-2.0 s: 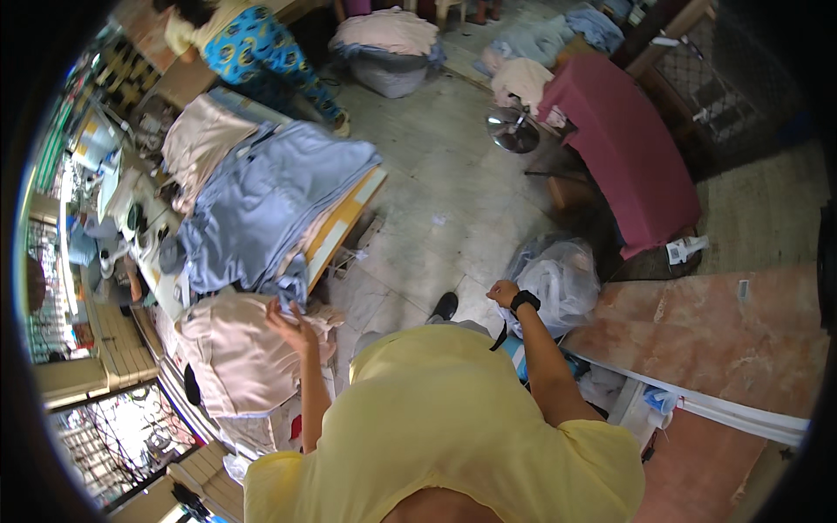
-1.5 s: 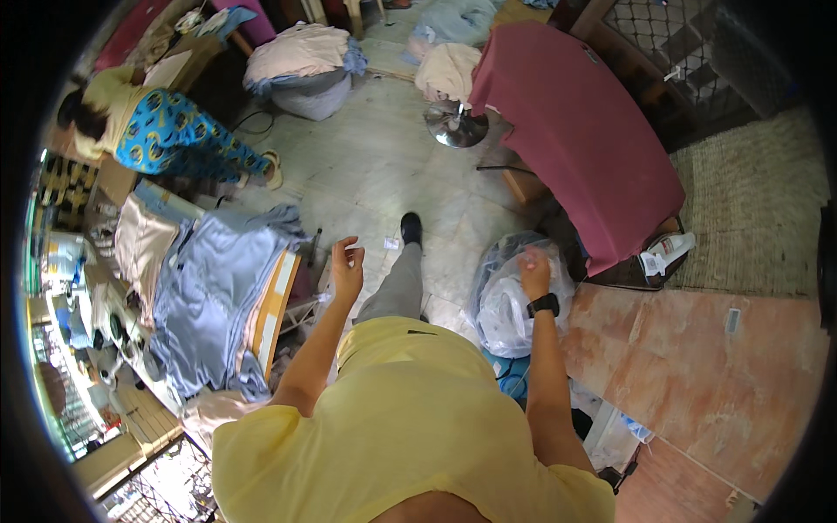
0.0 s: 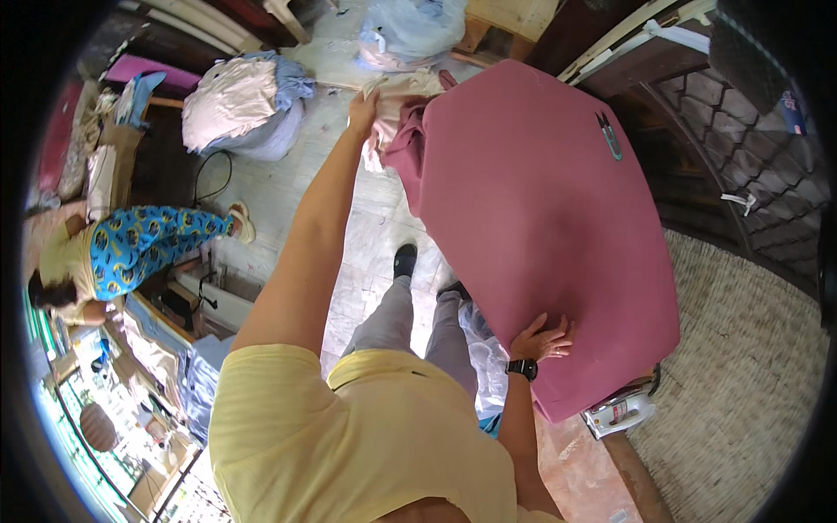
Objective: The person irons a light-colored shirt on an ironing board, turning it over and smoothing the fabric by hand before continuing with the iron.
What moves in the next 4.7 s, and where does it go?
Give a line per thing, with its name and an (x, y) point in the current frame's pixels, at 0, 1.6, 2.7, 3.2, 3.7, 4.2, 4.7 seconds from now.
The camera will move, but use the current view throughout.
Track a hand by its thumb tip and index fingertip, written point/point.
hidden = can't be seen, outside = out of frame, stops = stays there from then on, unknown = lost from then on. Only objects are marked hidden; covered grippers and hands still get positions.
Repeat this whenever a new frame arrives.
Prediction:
cream long-sleeved shirt: (396, 99) (298, 92) (516, 236) (512, 236) (525, 243) (505, 235) (504, 232)
right hand: (545, 315)/(566, 317) (565, 148)/(546, 102) (604, 319)/(619, 313) (615, 308)/(618, 305) (610, 330)/(616, 325) (529, 311)/(547, 293) (553, 313)/(557, 305)

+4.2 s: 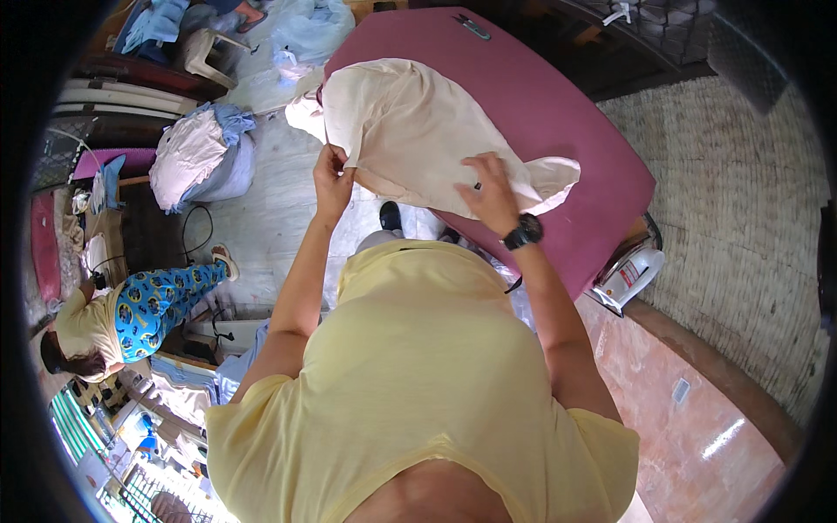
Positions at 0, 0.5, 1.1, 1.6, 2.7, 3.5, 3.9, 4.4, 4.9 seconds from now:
cream long-sleeved shirt: (418, 137) (418, 137) (416, 137) (392, 60) (102, 98) (489, 136) (486, 145) (481, 144) (489, 131)
left hand: (353, 160)/(344, 159) (336, 160)/(340, 143) (351, 162)/(347, 147) (295, 152)/(291, 150) unknown
right hand: (463, 186)/(469, 162) (499, 190)/(498, 180) (478, 191)/(476, 184) unknown

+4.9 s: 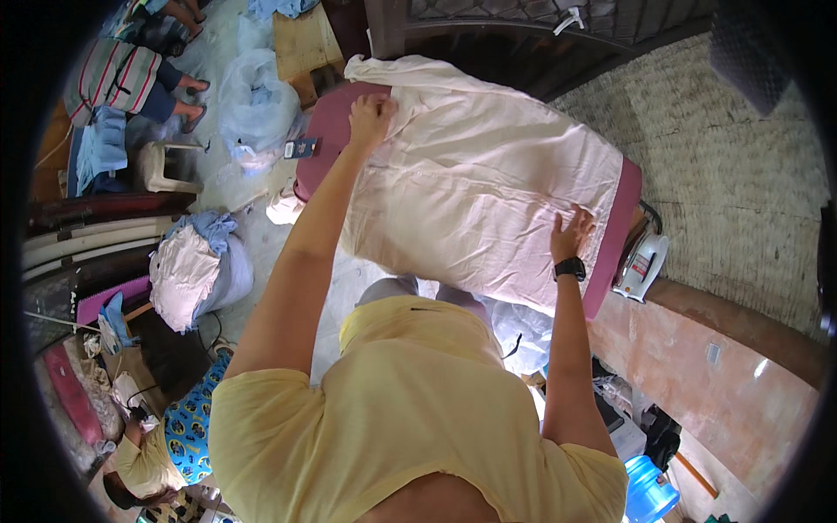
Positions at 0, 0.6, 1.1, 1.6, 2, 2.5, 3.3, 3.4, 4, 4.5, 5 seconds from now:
cream long-sleeved shirt: (477, 183) (476, 186) (474, 184) (486, 189) (516, 189) (524, 205) (525, 212) (524, 213) (516, 192) (491, 189) (487, 192)
small thread snips: (430, 91) (430, 91) (416, 77) (571, 114) hidden hidden hidden hidden (589, 269) (543, 229) (484, 184)
left hand: (399, 108)/(381, 99) (378, 72)/(373, 68) (465, 181)/(475, 171) (458, 88)/(465, 74) (534, 95)/(545, 89) (597, 182)/(602, 185) (595, 159)/(606, 160) (596, 155)/(608, 158) (561, 207)/(573, 198) (440, 184)/(442, 178) (456, 189)/(452, 173)
right hand: (559, 215)/(573, 205) (464, 75)/(471, 65) (420, 84)/(424, 72) (557, 118)/(564, 117) (575, 284)/(580, 289) (561, 290)/(568, 294) (566, 298)/(571, 300) (564, 300)/(569, 302) (580, 261)/(587, 257) (503, 196)/(500, 186) (475, 186)/(484, 176)

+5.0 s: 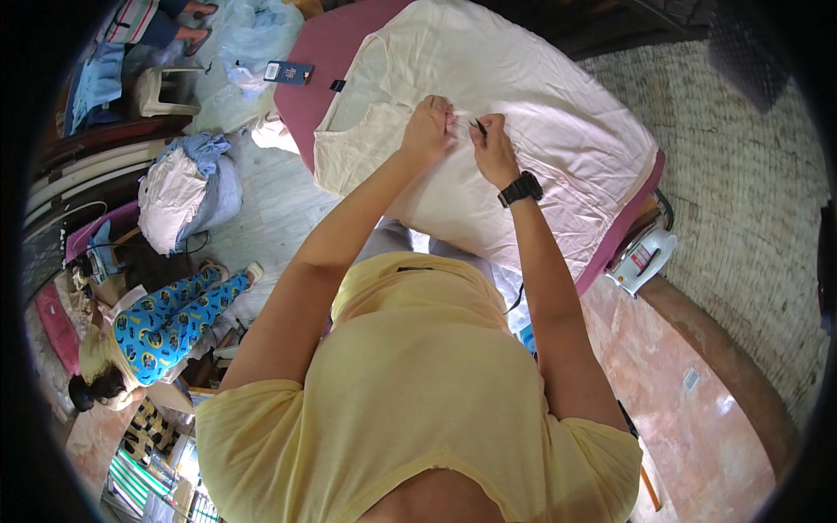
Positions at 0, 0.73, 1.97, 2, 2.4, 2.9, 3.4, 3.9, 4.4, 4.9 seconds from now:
small thread snips: (480, 128) (480, 128) (457, 126) (457, 126) (460, 121) (444, 118) (465, 122) (438, 112) stops
left hand: (449, 128)/(447, 110) (445, 127)/(451, 115) (424, 125)/(428, 116) (427, 125)/(431, 116) (430, 116)/(436, 108) (424, 113)/(431, 106) (408, 141)/(416, 136) (417, 116)/(416, 106) (404, 110)/(410, 100) (414, 114)/(417, 107)
right hand: (471, 129)/(484, 120) (469, 125)/(481, 120) (445, 127)/(452, 116) (445, 127)/(451, 116) (443, 126)/(454, 108) (441, 120)/(448, 115) (450, 117)/(461, 113) (432, 117)/(429, 104) stops

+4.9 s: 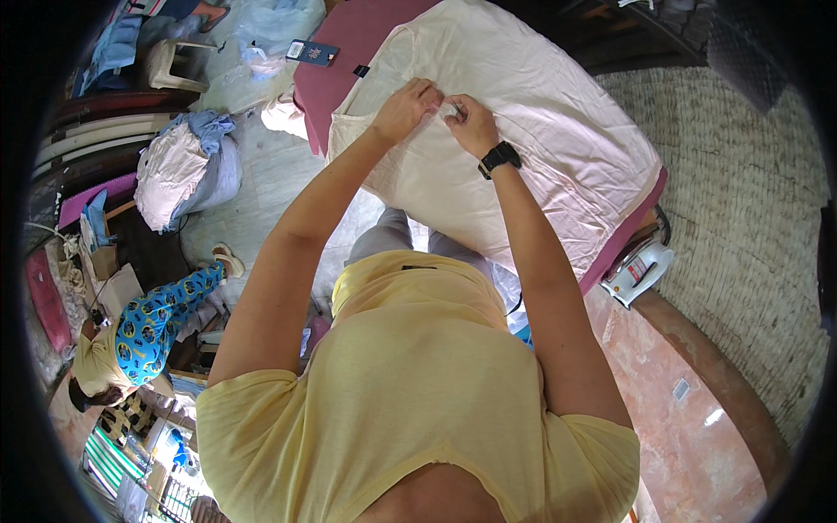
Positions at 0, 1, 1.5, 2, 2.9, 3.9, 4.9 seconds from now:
small thread snips: (459, 111) (439, 102) (428, 97) (410, 96) (472, 70) outside outside
left hand: (432, 109)/(436, 102) (430, 99)/(433, 94) (393, 101)/(388, 96) (391, 102)/(387, 102) (401, 81)/(404, 77) outside (353, 12)/(334, 1)
right hand: (448, 119)/(449, 103) (440, 103)/(446, 99) (416, 100)/(423, 92) (402, 99)/(412, 87) (430, 74)/(463, 67) outside outside

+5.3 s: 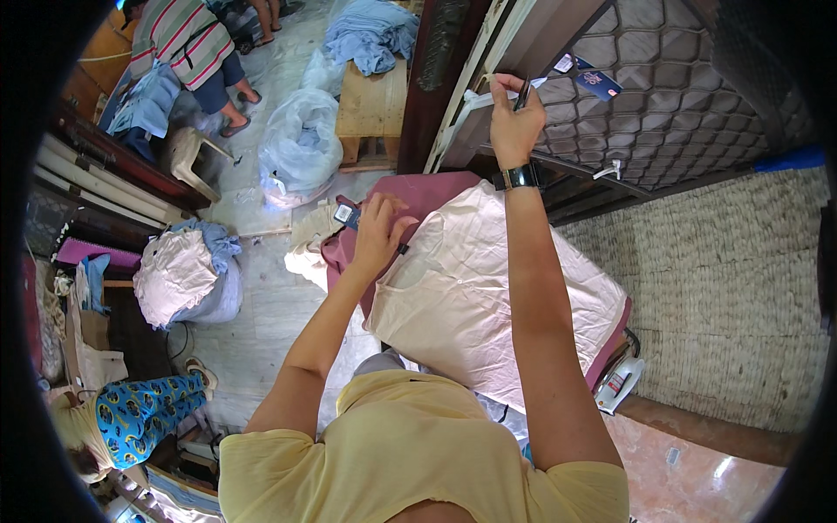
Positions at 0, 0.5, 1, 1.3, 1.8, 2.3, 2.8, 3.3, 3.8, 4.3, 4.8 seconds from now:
cream long-sleeved shirt: (490, 288) (490, 288) (490, 288) (490, 288) (493, 292) (498, 303) (490, 301) (506, 302) stops
small thread snips: (522, 95) (537, 97) (430, 179) (439, 177) (453, 180) stops
left hand: (413, 220)/(402, 207) (409, 226)/(400, 217) (380, 243)/(374, 237) (368, 261)/(363, 254) (446, 210)/(425, 209) (432, 210)/(423, 200) (482, 304)/(489, 298) (572, 363)/(581, 365) (573, 365)/(583, 361) (569, 362)/(576, 358) (569, 367)/(585, 358)
right hand: (493, 84)/(503, 82) (496, 81)/(526, 95) (432, 181)/(430, 175) (443, 182)/(437, 176) (537, 278)/(549, 268) (572, 350)/(587, 340) (572, 372)/(580, 373) (569, 377)/(573, 378) (578, 378)/(582, 378) (574, 364)/(580, 355) (571, 374)/(576, 373)

